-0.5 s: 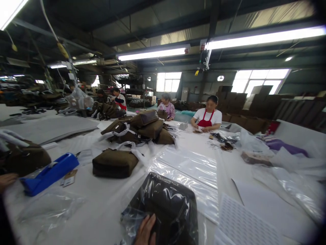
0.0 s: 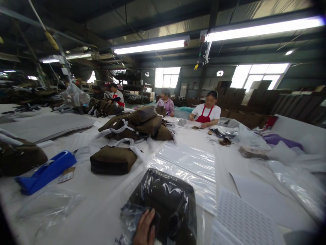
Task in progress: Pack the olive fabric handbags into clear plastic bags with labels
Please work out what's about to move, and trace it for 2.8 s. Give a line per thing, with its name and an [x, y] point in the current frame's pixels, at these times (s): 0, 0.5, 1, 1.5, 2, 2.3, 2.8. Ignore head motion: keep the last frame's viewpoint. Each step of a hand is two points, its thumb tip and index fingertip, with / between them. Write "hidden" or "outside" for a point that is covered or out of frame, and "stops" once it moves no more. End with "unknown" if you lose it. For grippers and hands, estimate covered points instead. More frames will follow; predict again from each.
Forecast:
olive handbag in clear plastic bag: [164, 204] [161, 212] [159, 211] [162, 210] [162, 231] [151, 235] [146, 241]
left hand: [150, 230]/[153, 214] [152, 232]/[145, 211] [152, 233]/[153, 217] outside outside outside outside

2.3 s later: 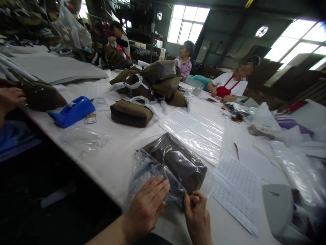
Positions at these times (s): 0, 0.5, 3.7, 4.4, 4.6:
olive fabric handbag: [131, 114] [131, 114] [147, 113] [164, 160] [174, 190]
left hand: [158, 200]/[165, 187] [165, 189]/[160, 169] [159, 88]/[158, 93] unknown
right hand: [187, 198]/[191, 196] [164, 172]/[173, 179] unknown

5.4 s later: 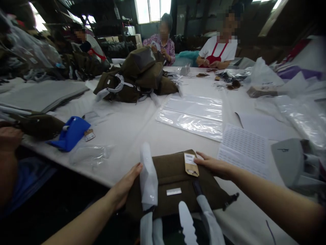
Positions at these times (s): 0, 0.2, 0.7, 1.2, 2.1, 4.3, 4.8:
olive fabric handbag: [176, 184] [178, 163] [187, 174] [180, 165] [182, 165] [164, 150] hidden
left hand: [141, 164]/[144, 161] [153, 154]/[151, 142] [164, 170]/[157, 157] [174, 166]/[176, 155] [184, 166]/[180, 149] [146, 116]/[144, 116] [142, 112]/[138, 108]
right hand: [191, 158]/[190, 152] [199, 155]/[199, 146] [207, 172]/[214, 157] [197, 170]/[189, 158] [185, 160]/[188, 147] unknown

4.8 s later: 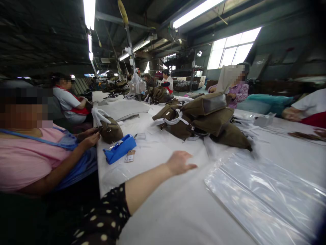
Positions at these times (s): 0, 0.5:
clear plastic bag: [265, 201] [284, 218]
left hand: [195, 170]/[191, 159] outside

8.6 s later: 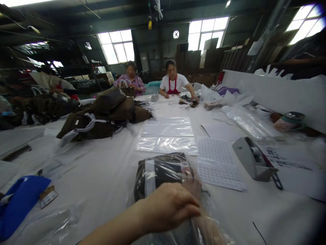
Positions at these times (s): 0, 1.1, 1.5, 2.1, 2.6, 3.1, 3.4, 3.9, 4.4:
olive fabric handbag: [164, 180] [163, 173] stops
clear plastic bag: [166, 194] [165, 193] [165, 186] stops
small white label sticker: hidden hidden [207, 165] [205, 163] [206, 164] [208, 164] [206, 166] [207, 165] [207, 157]
left hand: [200, 215]/[203, 214] [208, 168]/[206, 161] [205, 162]/[203, 164] [204, 159]/[204, 164] [205, 163]/[203, 163] [206, 163]/[205, 165] [201, 165]/[200, 163] [201, 163]/[201, 163] [212, 193]/[216, 189]
right hand: [181, 184]/[180, 171] [216, 200]/[209, 192] [211, 167]/[209, 166] [207, 164]/[206, 164] [208, 165]/[208, 166] [208, 165]/[208, 168] [207, 165]/[206, 168] [209, 166]/[210, 169] [206, 158]/[209, 163]

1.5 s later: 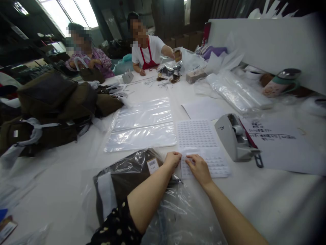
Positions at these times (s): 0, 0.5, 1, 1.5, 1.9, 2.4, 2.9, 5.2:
olive fabric handbag: [130, 184] [130, 184] [130, 184] [130, 184] [130, 184] [130, 184] [130, 184] [104, 219]
clear plastic bag: [138, 197] [138, 197] [138, 197] [138, 197] [138, 197] [138, 197] [138, 197] [113, 193]
small white label sticker: [183, 157] [181, 154] [183, 156] [184, 156] [183, 157] [182, 159] [173, 159] hidden
left hand: [181, 153]/[181, 154] [181, 150]/[181, 155] [181, 154]/[181, 154] [183, 155]/[181, 156] [178, 157]/[178, 153] [178, 155]/[178, 153] [157, 244]/[165, 232] [14, 234]/[32, 219]
right hand: [187, 159]/[186, 157] [183, 156]/[182, 156] [183, 157]/[184, 157] [183, 157]/[184, 160] [183, 159]/[182, 162] [183, 160]/[185, 163] [170, 162]/[176, 166] unknown

